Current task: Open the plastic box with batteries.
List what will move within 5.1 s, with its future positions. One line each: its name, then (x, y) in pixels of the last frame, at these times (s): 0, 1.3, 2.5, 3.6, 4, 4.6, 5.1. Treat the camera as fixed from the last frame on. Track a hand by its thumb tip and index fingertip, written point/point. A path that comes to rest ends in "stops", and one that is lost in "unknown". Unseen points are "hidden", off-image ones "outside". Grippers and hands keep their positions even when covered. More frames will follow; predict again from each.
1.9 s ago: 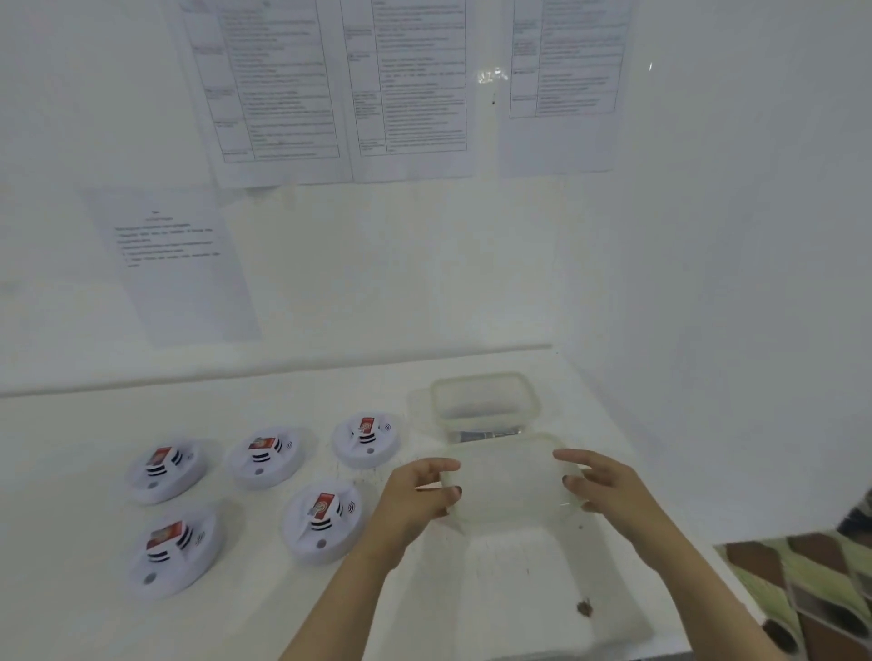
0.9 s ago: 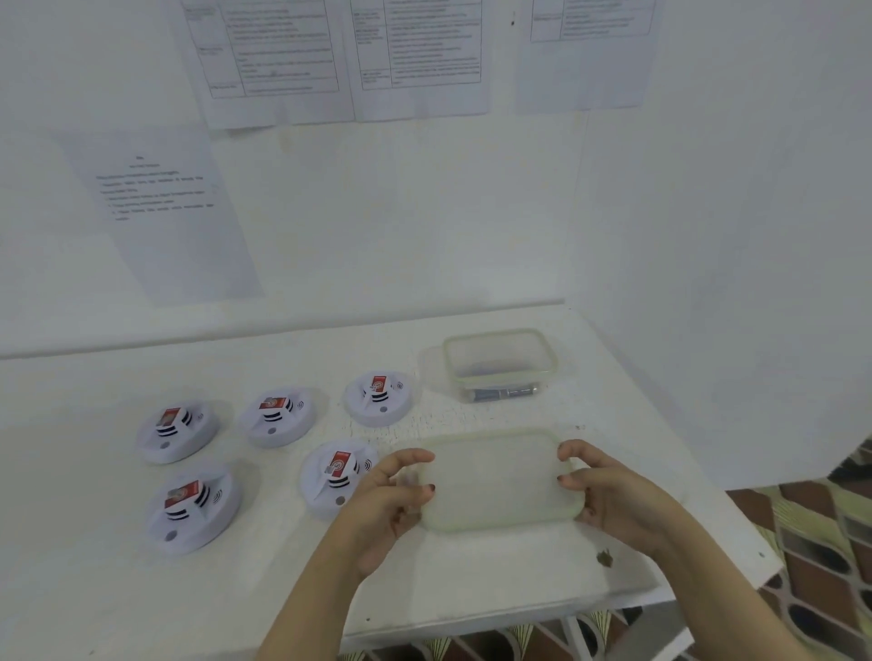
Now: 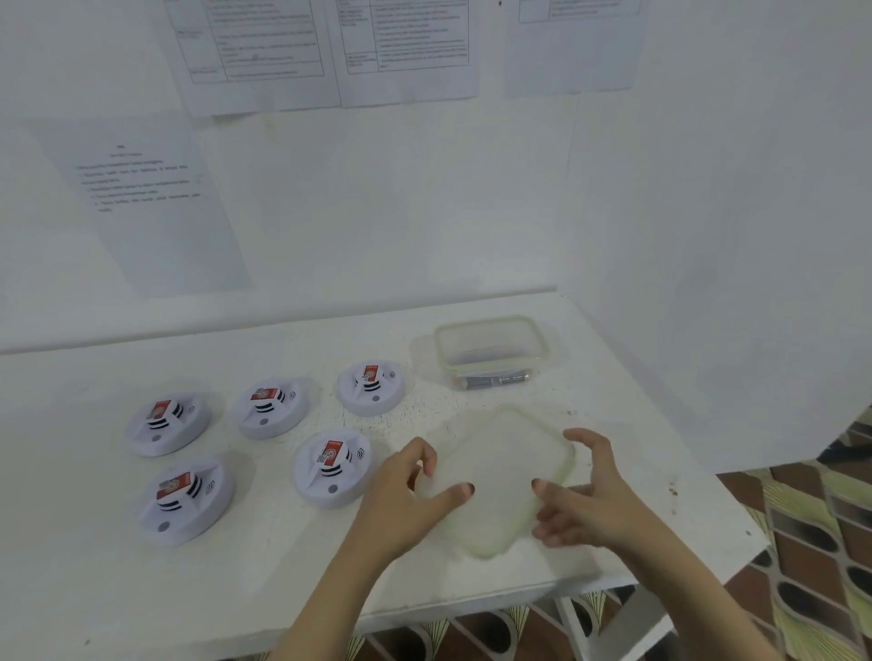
empty clear plastic box: (496, 485) (495, 482) (511, 460) stops
clear lid with green rim: (496, 477) (497, 469) (521, 422) (472, 309) stops
left hand: (467, 479)/(431, 474) (457, 481)/(459, 447) (453, 441)/(455, 418) (436, 307)/(413, 307) (465, 357)/(453, 330) (478, 343)/(474, 319) (482, 358)/(486, 333)
right hand: (528, 485)/(557, 435) (531, 461)/(541, 442) (592, 407)/(586, 399) (520, 299)/(523, 296) (536, 338)/(532, 315) (531, 360)/(541, 309) (530, 340)/(526, 302)

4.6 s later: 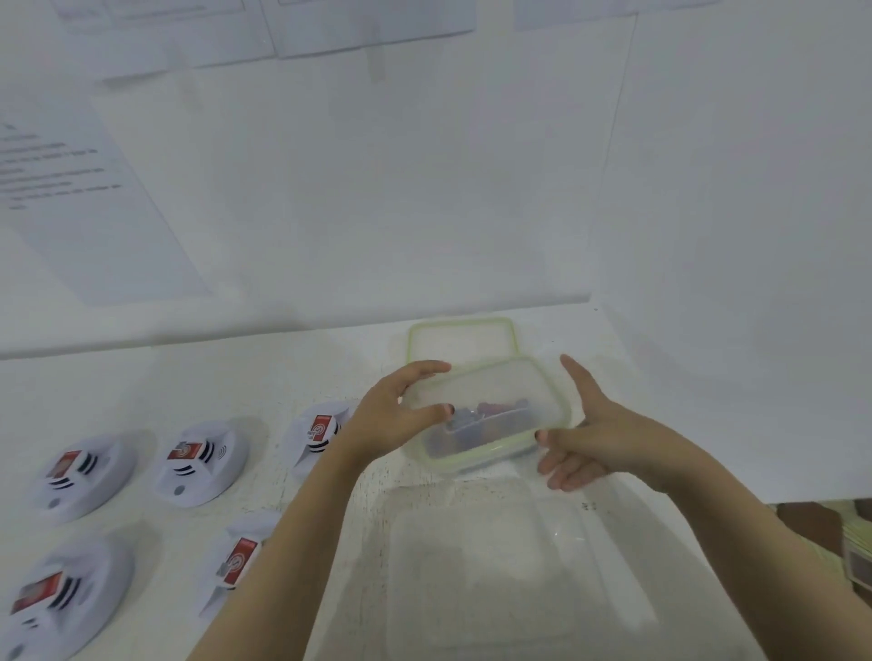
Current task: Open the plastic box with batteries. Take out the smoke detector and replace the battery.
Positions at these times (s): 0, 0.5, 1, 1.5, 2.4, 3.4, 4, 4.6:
clear lid with green rim: (488, 410) (492, 412) (498, 407) (499, 407) (492, 364) (466, 337) stops
white round smoke detector: (234, 568) (234, 568) (234, 568) (234, 568) (234, 568) (234, 568) (234, 568) (214, 543)
blue and yellow battery: hidden hidden hidden hidden (523, 431) (518, 431) (504, 436) hidden
blue and yellow battery: hidden hidden hidden hidden (523, 441) (518, 441) (506, 449) hidden
left hand: (456, 406)/(456, 366) (464, 421)/(472, 385) (472, 410)/(464, 390) (460, 372)/(474, 354) (397, 374)/(403, 353) (426, 402)/(424, 379) (376, 439)/(371, 401) (208, 605)/(226, 479)
right hand: (530, 438)/(554, 352) (534, 398)/(534, 340) (525, 381)/(530, 341) (545, 399)/(509, 346) (587, 367)/(581, 354) (562, 385)/(555, 372) (552, 396)/(554, 378) (410, 490)/(408, 450)

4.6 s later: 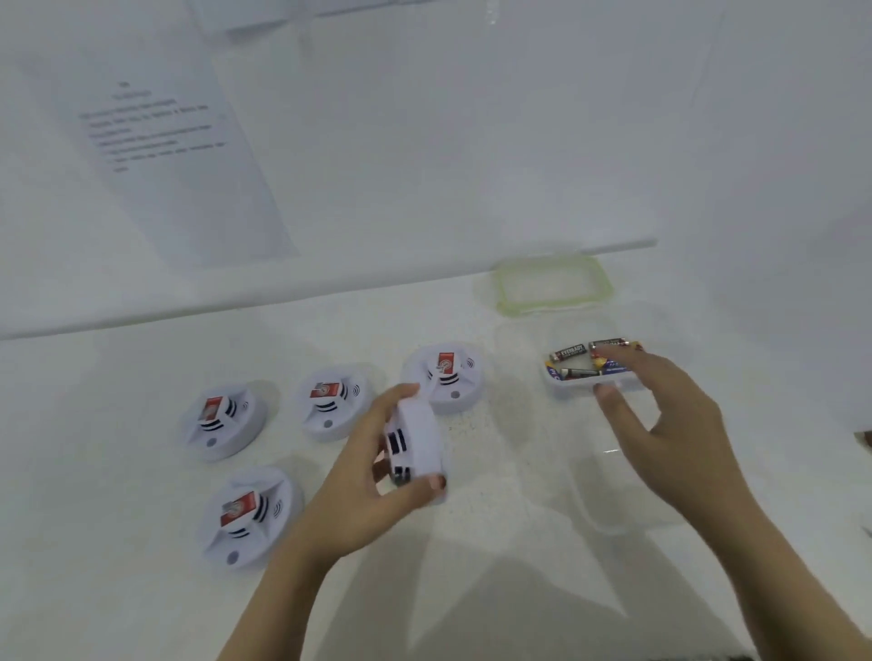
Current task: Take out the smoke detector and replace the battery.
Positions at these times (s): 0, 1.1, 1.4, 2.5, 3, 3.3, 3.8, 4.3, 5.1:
white round smoke detector: (413, 447) (410, 465) (411, 479) (413, 486) (410, 490) (412, 483) (411, 484) (414, 485) (519, 441)
white mounting plate: hidden (428, 457) (429, 472) (430, 477) (450, 461) (501, 481) hidden hidden (499, 502)
red and dark blue battery: hidden hidden hidden hidden (445, 498) (453, 478) (453, 476) (478, 466) (576, 426)
red and dark blue battery: hidden hidden hidden hidden (411, 504) (420, 488) (420, 485) (425, 487) (532, 445)
left hand: (443, 485)/(423, 390) (434, 534)/(409, 418) (431, 547)/(407, 431) (426, 545)/(416, 436) (430, 545)/(418, 436) (428, 548)/(410, 442) (430, 553)/(406, 441) (441, 552)/(409, 434) (539, 513)/(519, 387)
right hand: (597, 385)/(587, 353) (403, 500)/(398, 422) (407, 514)/(400, 437) (408, 521)/(422, 451) (424, 508)/(447, 442) (462, 500)/(508, 474) (443, 496)/(442, 449) (449, 482)/(442, 456) (569, 439)/(573, 417)

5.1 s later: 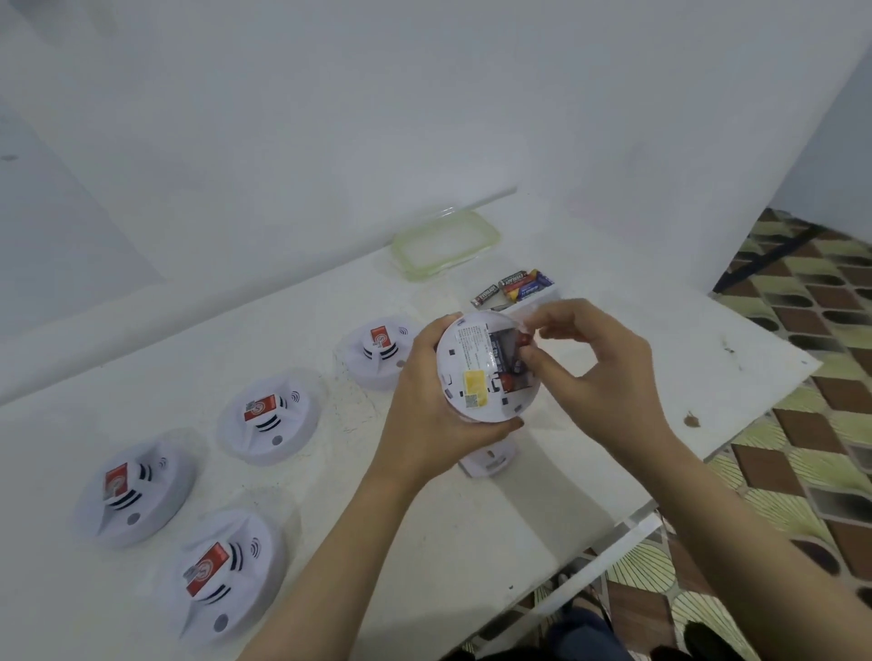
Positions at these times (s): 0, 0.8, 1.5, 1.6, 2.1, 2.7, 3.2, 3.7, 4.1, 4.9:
white round smoke detector: (486, 367) (523, 344) (514, 337) (512, 333) (466, 321) (461, 290) (456, 283) (479, 281) (505, 273) (500, 277)
red and dark blue battery: (525, 341) hidden hidden hidden (605, 383) stops
red and dark blue battery: (503, 361) (538, 342) (533, 340) (537, 335) (574, 402) stops
blue and yellow battery: hidden hidden hidden hidden hidden (527, 289) (514, 290) (518, 225) (526, 248) (520, 259)
left hand: (524, 422)/(470, 320) (549, 403)/(516, 294) (545, 395)/(508, 286) (539, 392)/(505, 282) (496, 369)/(448, 286) (515, 328)/(433, 259) (500, 308)/(427, 253) (525, 302)/(443, 253) (554, 294)/(469, 244) (548, 296)/(463, 251)
right hand: (529, 347)/(530, 322) (544, 364)/(531, 308) (535, 368)/(522, 320) (544, 352)/(530, 324) (579, 356)/(564, 349) (537, 267)/(510, 281) (511, 287)/(502, 297) (517, 224)/(514, 204) (523, 245)/(509, 228) (523, 238)/(502, 232)

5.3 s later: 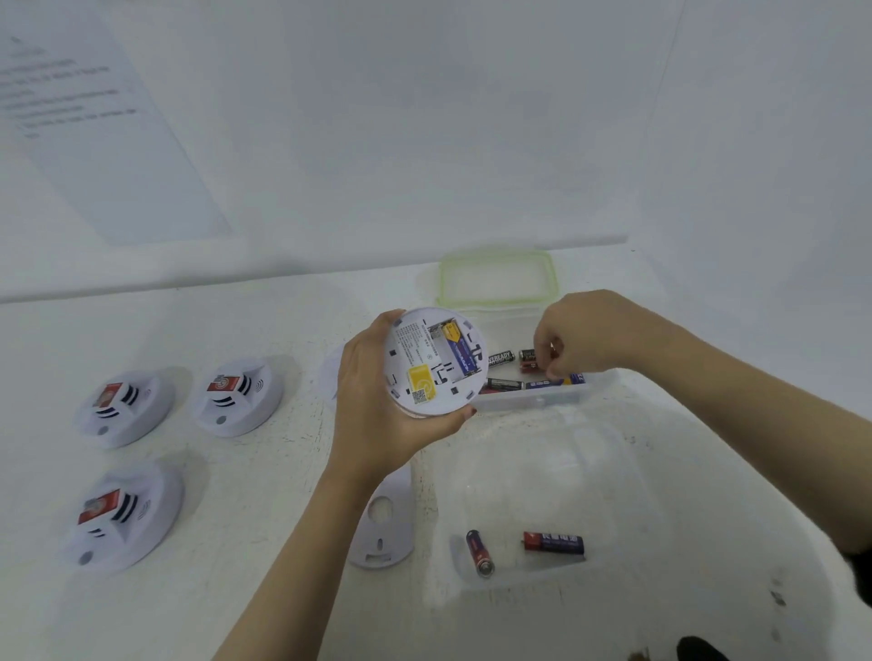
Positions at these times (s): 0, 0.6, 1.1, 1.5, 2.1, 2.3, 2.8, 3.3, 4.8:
white round smoke detector: (436, 361) (433, 356) (445, 358) (440, 365) (349, 394) (306, 424) (226, 504) (246, 522) (252, 524)
white mounting plate: (383, 515) (383, 515) (383, 515) (383, 515) (383, 515) (383, 515) (383, 515) (378, 501) (262, 524)
blue and yellow battery: (459, 346) (456, 342) (468, 333) (470, 345) (380, 369) (338, 402) (262, 489) (279, 511) hidden
blue and yellow battery: (545, 383) (508, 332) (468, 359) (451, 361) (352, 381) (305, 413) (231, 499) (248, 521) hidden
left hand: (473, 403)/(409, 315) (469, 396)/(406, 309) (484, 392)/(422, 314) (479, 411)/(399, 300) (390, 449)/(312, 327) (347, 492)/(284, 355) (229, 593)/(227, 443) (250, 608)/(249, 459) (244, 600)/(241, 475)
right hand: (554, 368)/(548, 373) (510, 335)/(521, 331) (463, 382)/(457, 365) (446, 384)/(459, 261) (359, 405)/(355, 310) (313, 437)/(312, 348) (307, 481)/(316, 455) (337, 530)/(367, 456) (270, 552)/(198, 483)

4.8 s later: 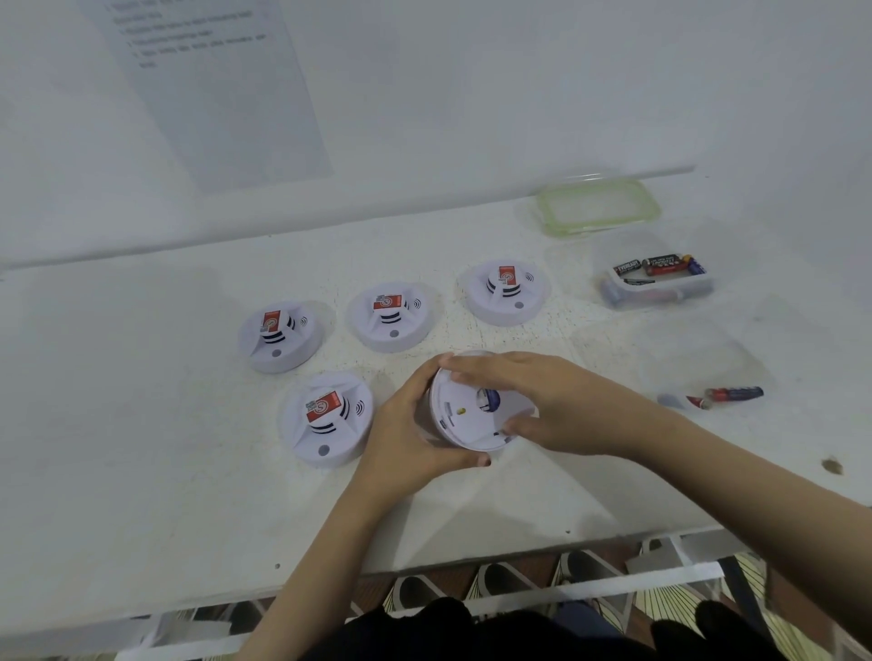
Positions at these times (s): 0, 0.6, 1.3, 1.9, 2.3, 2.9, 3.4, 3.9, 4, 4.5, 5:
white round smoke detector: (480, 402) (480, 403) (480, 400) (478, 398) (487, 383) (489, 394) stops
left hand: (487, 463)/(458, 363) (492, 463)/(459, 360) (491, 460)/(457, 357) (500, 460)/(452, 356) (495, 448)/(441, 346) (489, 437)/(462, 353) (483, 450)/(450, 351) stops
right hand: (509, 418)/(443, 363) (494, 415)/(467, 358) (486, 423)/(488, 373) (448, 428)/(466, 330) (507, 364)/(468, 345) (501, 435)/(494, 345) stops

